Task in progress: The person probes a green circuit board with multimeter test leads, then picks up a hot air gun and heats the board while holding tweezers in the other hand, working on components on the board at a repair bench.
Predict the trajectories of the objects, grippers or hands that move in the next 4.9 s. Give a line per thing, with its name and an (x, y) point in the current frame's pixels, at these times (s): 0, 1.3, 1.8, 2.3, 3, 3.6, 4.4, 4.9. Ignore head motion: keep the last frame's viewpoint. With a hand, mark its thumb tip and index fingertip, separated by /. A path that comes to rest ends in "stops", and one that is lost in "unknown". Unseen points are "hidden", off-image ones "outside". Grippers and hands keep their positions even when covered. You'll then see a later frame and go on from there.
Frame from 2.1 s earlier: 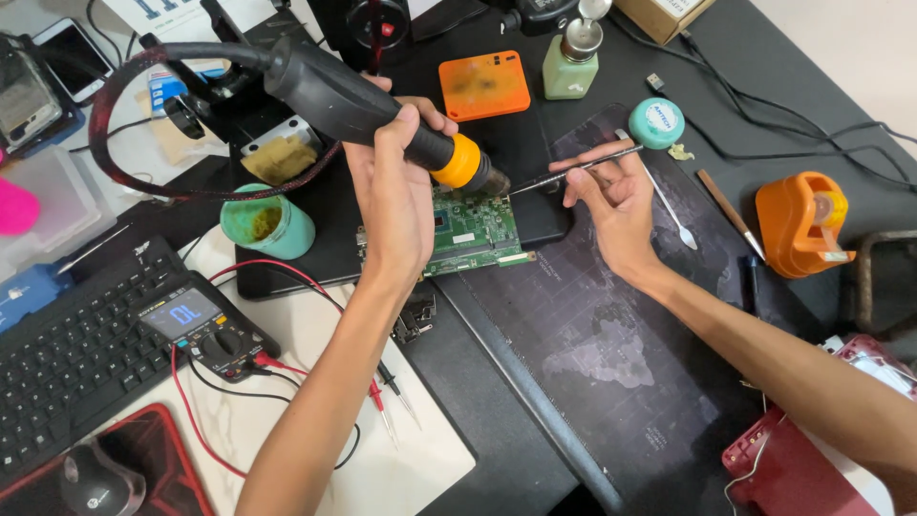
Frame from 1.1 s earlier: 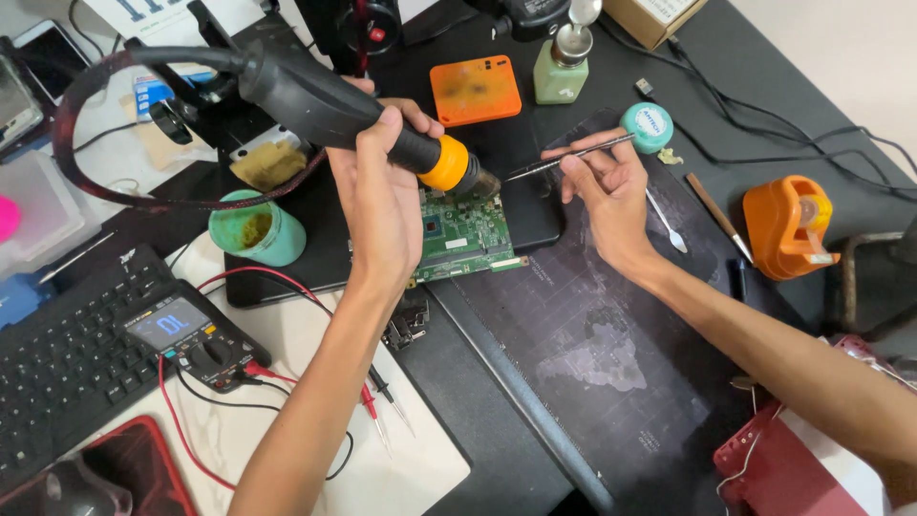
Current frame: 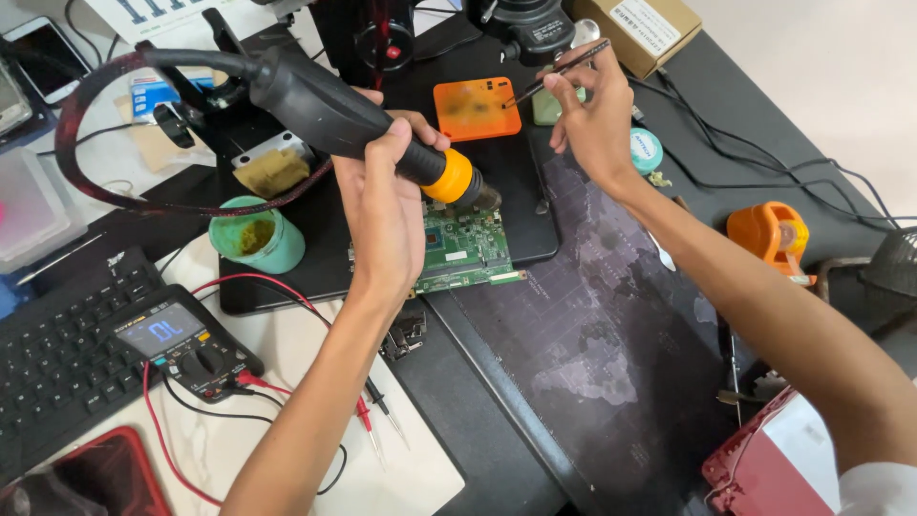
metal tweezers: (556, 73) (560, 193) (559, 194) (558, 193) (559, 193) (558, 193) (559, 193) (589, 104)
left hand: (399, 131)/(375, 96) (412, 131)/(391, 95) (413, 135)/(392, 99) (412, 135)/(392, 97) (410, 135)/(390, 98) (414, 139)/(396, 102) (412, 136)/(391, 101) (403, 136)/(384, 101)
right hand: (552, 80)/(569, 64) (559, 198)/(572, 182) (556, 198)/(569, 184) (557, 197)/(569, 184) (557, 198)/(570, 184) (558, 197)/(568, 184) (558, 198)/(568, 185) (581, 105)/(596, 95)

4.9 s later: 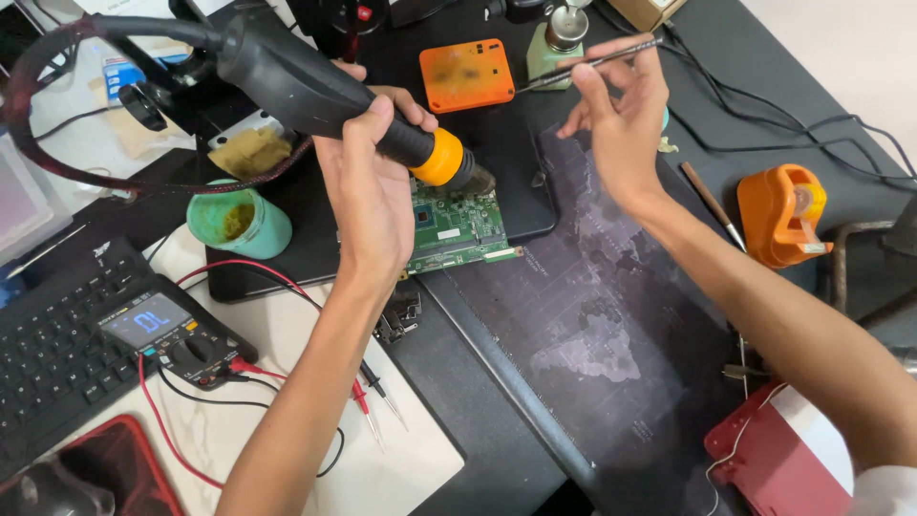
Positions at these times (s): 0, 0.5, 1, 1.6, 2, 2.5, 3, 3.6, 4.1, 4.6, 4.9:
black hot air gun with orange collar: (338, 107) (337, 104) (337, 105) (337, 106) (334, 107) (332, 109) (329, 106) (318, 94) (329, 98) (329, 107) (339, 113)
metal tweezers: (586, 67) (551, 40) (547, 37) (550, 33) (548, 34) (544, 39) (567, 31) (558, 170) (555, 171) (593, 144) (631, 85)
right hand: (578, 69)/(594, 57) (547, 38)/(563, 24) (541, 37)/(557, 22) (543, 34)/(558, 17) (542, 31)/(558, 16) (541, 35)/(557, 19) (558, 39)/(574, 24) (555, 173)/(572, 161) (548, 172)/(564, 160) (592, 145)/(603, 132) (623, 84)/(636, 74)

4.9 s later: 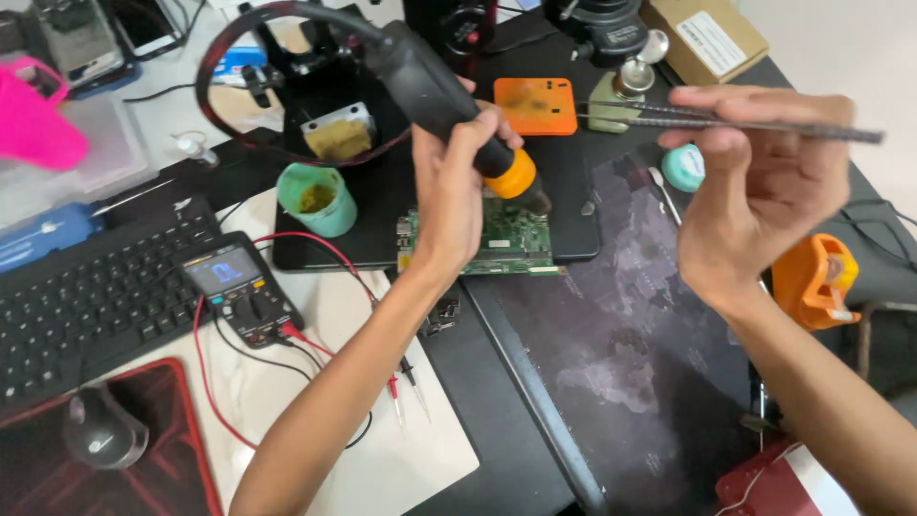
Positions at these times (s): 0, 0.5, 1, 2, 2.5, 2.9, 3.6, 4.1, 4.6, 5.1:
black hot air gun with orange collar: (446, 110) (470, 85) (496, 73) (478, 88) (477, 76) (453, 114) (428, 95) (435, 99) stops
metal tweezers: (724, 122) (338, 186) (287, 167) (298, 176) (366, 166) (634, 200) (603, 217) (597, 215) stops
left hand: (485, 116)/(470, 86) (495, 117)/(471, 76) (522, 126)/(540, 144) (526, 104)/(527, 139) (517, 131)/(484, 93) (485, 109)/(471, 94) (466, 105)/(452, 70) (475, 110)/(463, 80) (478, 113)/(466, 83) (481, 116)/(466, 78)
right hand: (718, 119)/(729, 113) (326, 207)/(317, 177) (320, 165)/(305, 154) (335, 163)/(315, 161) (398, 164)/(370, 153) (655, 203)/(654, 192) (619, 224)/(614, 211) (613, 220)/(609, 206) stops

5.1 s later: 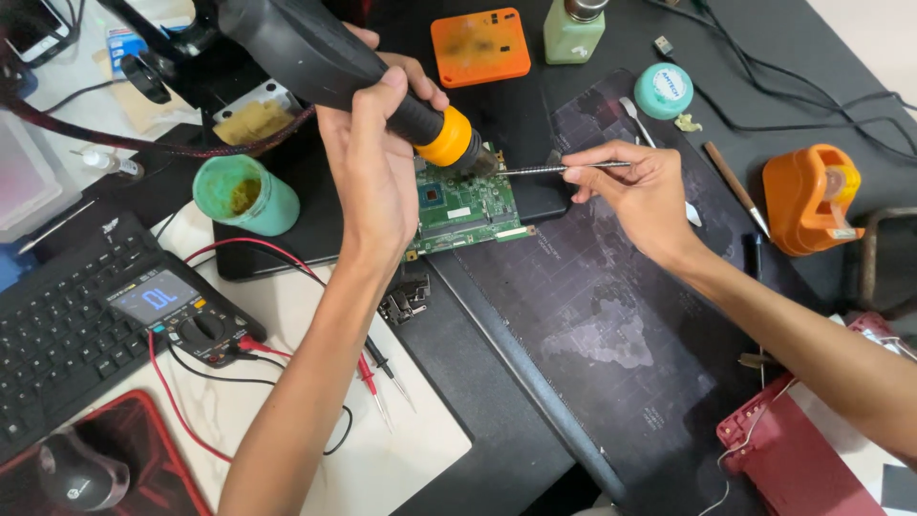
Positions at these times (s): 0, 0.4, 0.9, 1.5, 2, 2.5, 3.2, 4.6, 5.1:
metal tweezers: (559, 169) (569, 156) (575, 124) (571, 142) (567, 148) (561, 162) (557, 164) (563, 161) (569, 153)
right hand: (575, 174)/(569, 159) (585, 163)/(580, 144) (593, 125)/(580, 112) (570, 144)/(569, 133) (563, 152)/(572, 139) (546, 163)/(564, 154) (543, 165)/(561, 160) (552, 166)/(566, 156) (561, 159)/(576, 144)

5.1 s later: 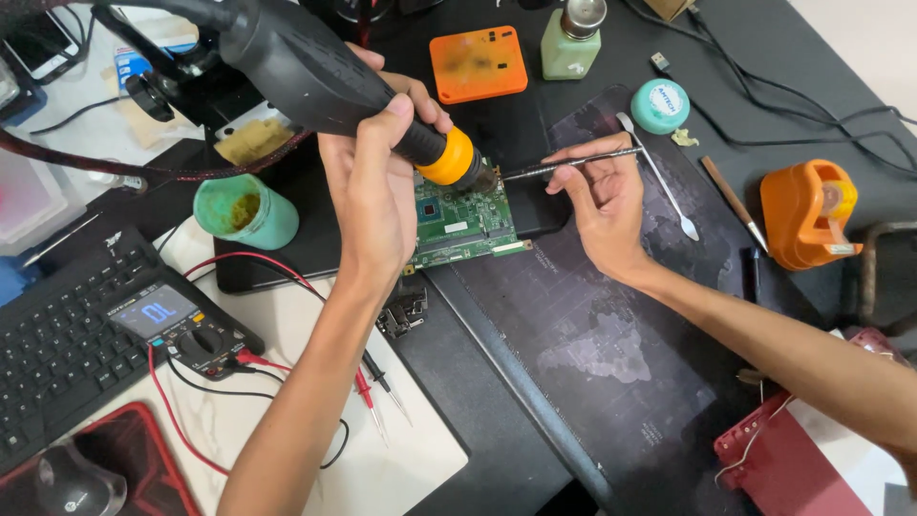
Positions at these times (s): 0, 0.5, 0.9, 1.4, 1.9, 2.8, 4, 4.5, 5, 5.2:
black hot air gun with orange collar: (347, 95) (349, 96) (343, 94) (357, 100) (340, 92) (346, 95) (356, 96) (355, 93) (361, 98) (368, 99)
left hand: (401, 105)/(378, 69) (403, 109)/(381, 72) (400, 107)/(378, 70) (409, 111)/(388, 73) (397, 106)/(375, 69) (405, 108)/(379, 70) (408, 108)/(386, 71) (409, 108)/(386, 71) (417, 114)/(395, 75) (422, 115)/(397, 74)

